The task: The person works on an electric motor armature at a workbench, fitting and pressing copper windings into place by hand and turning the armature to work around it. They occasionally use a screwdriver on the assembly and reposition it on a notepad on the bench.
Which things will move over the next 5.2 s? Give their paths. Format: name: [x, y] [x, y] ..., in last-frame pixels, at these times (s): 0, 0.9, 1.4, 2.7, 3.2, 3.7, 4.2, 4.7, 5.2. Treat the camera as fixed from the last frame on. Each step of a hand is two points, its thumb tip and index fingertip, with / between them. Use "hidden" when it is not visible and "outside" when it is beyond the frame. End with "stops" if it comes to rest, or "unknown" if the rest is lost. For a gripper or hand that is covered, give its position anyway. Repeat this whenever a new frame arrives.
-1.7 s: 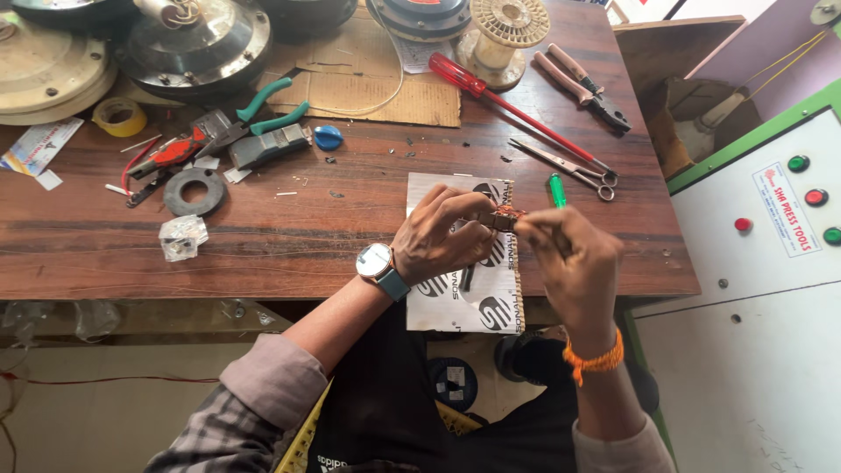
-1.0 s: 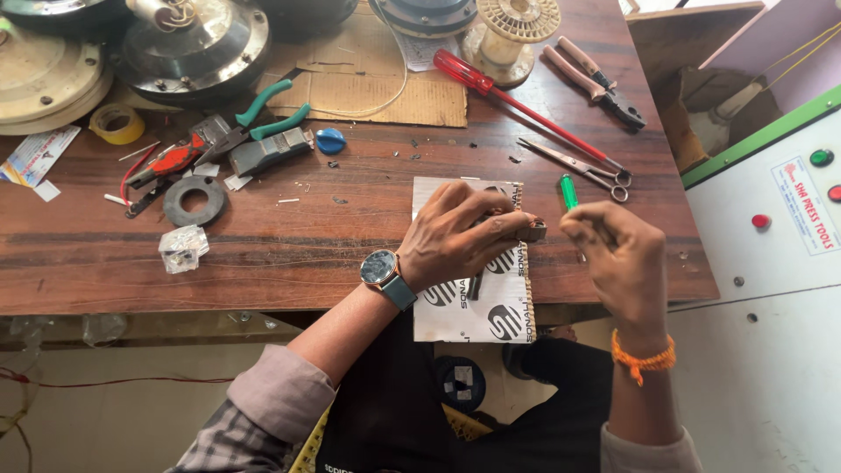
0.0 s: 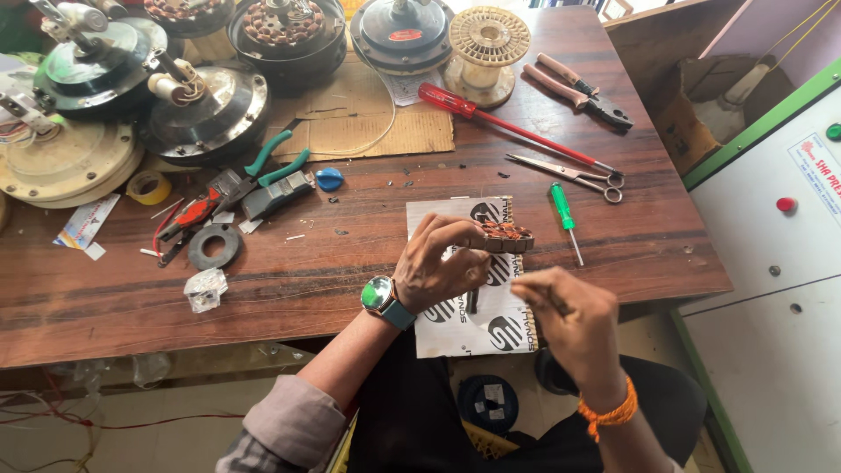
left hand: [492, 258]/[479, 258] [483, 262]/[464, 266] [479, 262]/[496, 243] [495, 283]/[510, 280] [490, 275]/[486, 274] [489, 265]/[468, 265] [505, 267]/[508, 239] [497, 279]/[502, 275] [486, 261]/[467, 261]
right hand: [517, 287]/[517, 281] [483, 222]/[488, 218] [529, 219]/[532, 213] [506, 298]/[506, 290] [499, 304]/[499, 295] [491, 221]/[494, 216] [539, 262]/[546, 259] [495, 304]/[498, 295] [492, 229]/[495, 223]

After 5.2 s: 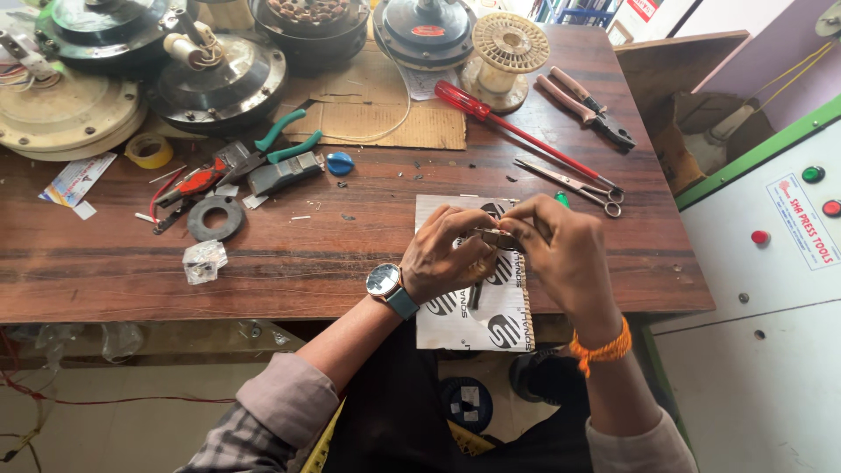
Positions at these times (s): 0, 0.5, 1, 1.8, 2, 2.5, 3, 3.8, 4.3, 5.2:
copper-wound motor armature: [499, 236] [513, 239] [516, 242] [514, 241] [506, 238] [505, 237] [513, 242] stops
left hand: [496, 253]/[479, 251] [503, 260]/[494, 255] [512, 257]/[519, 231] [503, 270]/[507, 263] [499, 260]/[479, 256] [496, 254]/[492, 245] [480, 261]/[518, 226] [502, 264]/[496, 257] [496, 259]/[481, 261] [514, 260]/[521, 229]
right hand: [507, 222]/[510, 217] [520, 210]/[520, 210] [550, 265]/[554, 263] [501, 292]/[503, 281] [514, 275]/[517, 265] [511, 211]/[510, 210] [536, 263]/[533, 250] [508, 294]/[509, 282] [513, 271]/[515, 264] [543, 245]/[543, 237]

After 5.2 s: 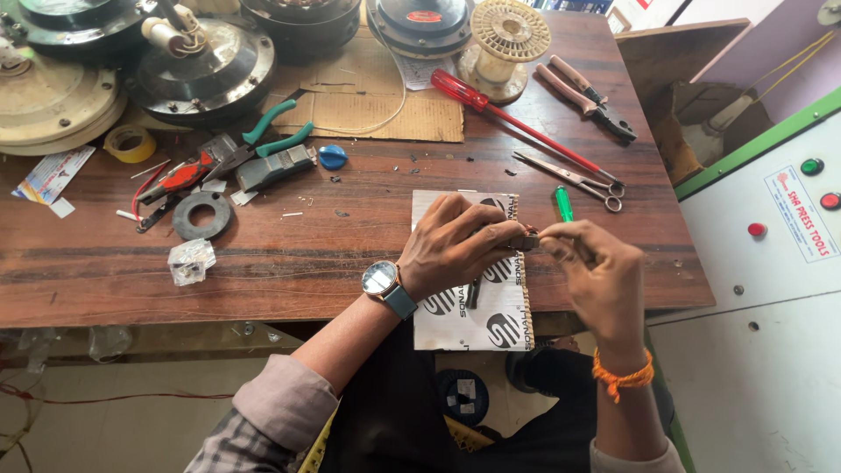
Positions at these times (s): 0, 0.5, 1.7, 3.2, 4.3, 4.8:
left hand: [514, 257]/[522, 226] [510, 252]/[517, 222] [498, 254]/[481, 250] [506, 263]/[526, 249] [514, 255]/[522, 225] [507, 267]/[528, 252]
right hand: [544, 242]/[544, 233] [542, 258]/[533, 241] [521, 218]/[524, 215] [501, 276]/[504, 264] [550, 240]/[553, 237] [511, 275]/[510, 269]

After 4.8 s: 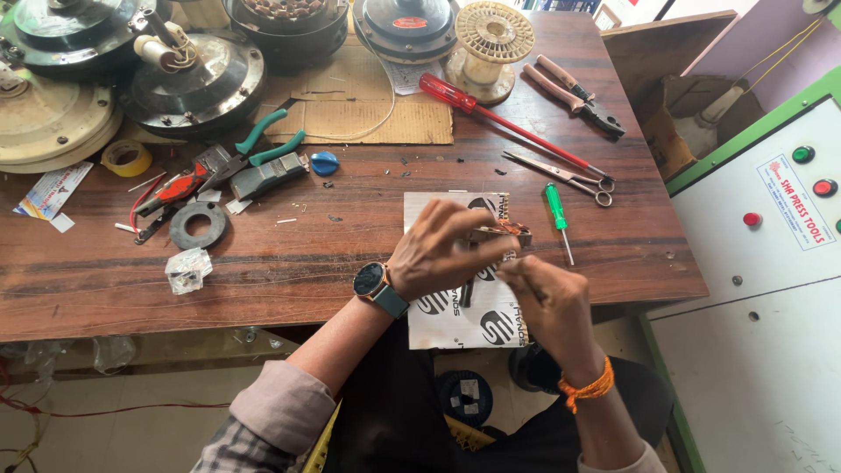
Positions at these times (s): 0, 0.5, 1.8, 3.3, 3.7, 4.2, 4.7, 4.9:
left hand: [498, 264]/[517, 248] [487, 249]/[464, 251] [491, 258]/[479, 256] [493, 258]/[492, 255] [486, 247]/[468, 245] [501, 263]/[502, 238] [503, 252]/[508, 223] [496, 268]/[511, 260]
right hand: [502, 272]/[501, 266] [505, 232]/[511, 229] [505, 288]/[507, 279] [492, 289]/[493, 278] [492, 210]/[497, 205] [520, 202]/[524, 203] [507, 274]/[506, 261] [486, 288]/[489, 273]

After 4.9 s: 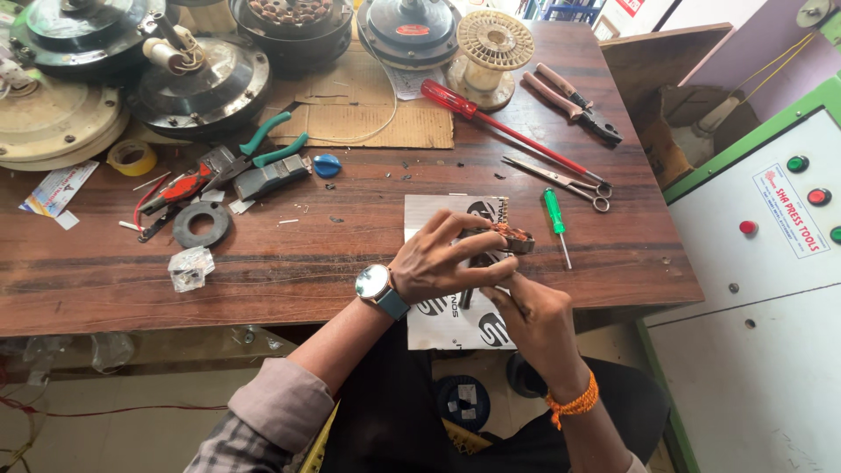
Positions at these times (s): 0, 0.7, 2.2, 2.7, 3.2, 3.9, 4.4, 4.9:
left hand: [496, 271]/[510, 263] [489, 252]/[474, 250] [492, 269]/[508, 263] [486, 249]/[469, 247] [508, 259]/[514, 230] [496, 253]/[504, 226] [493, 263]/[493, 261] [485, 252]/[472, 247]
right hand: [485, 291]/[488, 276] [492, 206]/[492, 203] [489, 290]/[492, 271] [497, 217]/[500, 208] [533, 247]/[529, 236] [527, 260]/[522, 242] [498, 297]/[500, 279] [492, 213]/[492, 207]

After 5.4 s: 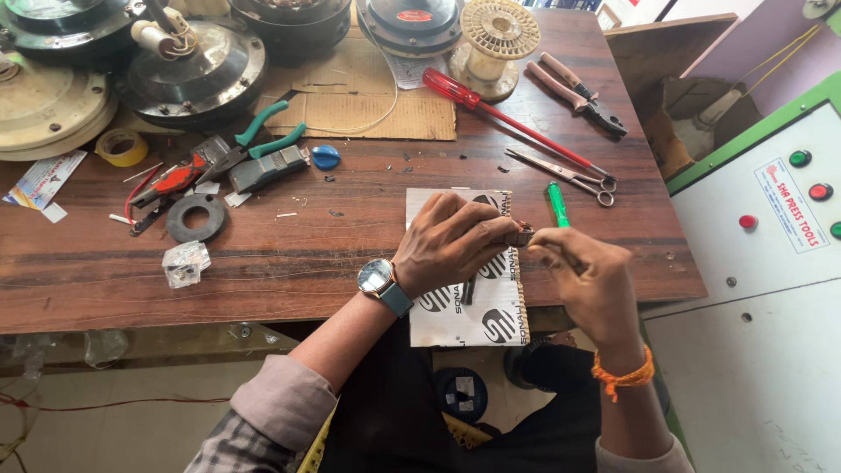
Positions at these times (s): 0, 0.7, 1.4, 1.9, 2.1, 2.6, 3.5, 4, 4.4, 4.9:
copper-wound motor armature: [509, 235] [496, 228] [504, 230] [508, 232] [507, 231] [490, 227] [509, 232] [507, 231] [500, 228] [508, 228]
left hand: [508, 250]/[515, 223] [493, 247]/[472, 245] [496, 249]/[483, 241] [503, 246]/[512, 220] [498, 259]/[517, 244] [485, 245]/[468, 243] [508, 247]/[515, 220] [504, 256]/[522, 243] [495, 243]/[471, 242] [504, 256]/[500, 230]
right hand: [533, 250]/[533, 238] [516, 240]/[521, 231] [512, 194]/[514, 191] [533, 266]/[533, 255] [493, 275]/[497, 258] [505, 228]/[512, 219] [529, 250]/[526, 234] [506, 265]/[504, 257] [507, 252]/[515, 242] [514, 197]/[517, 198]

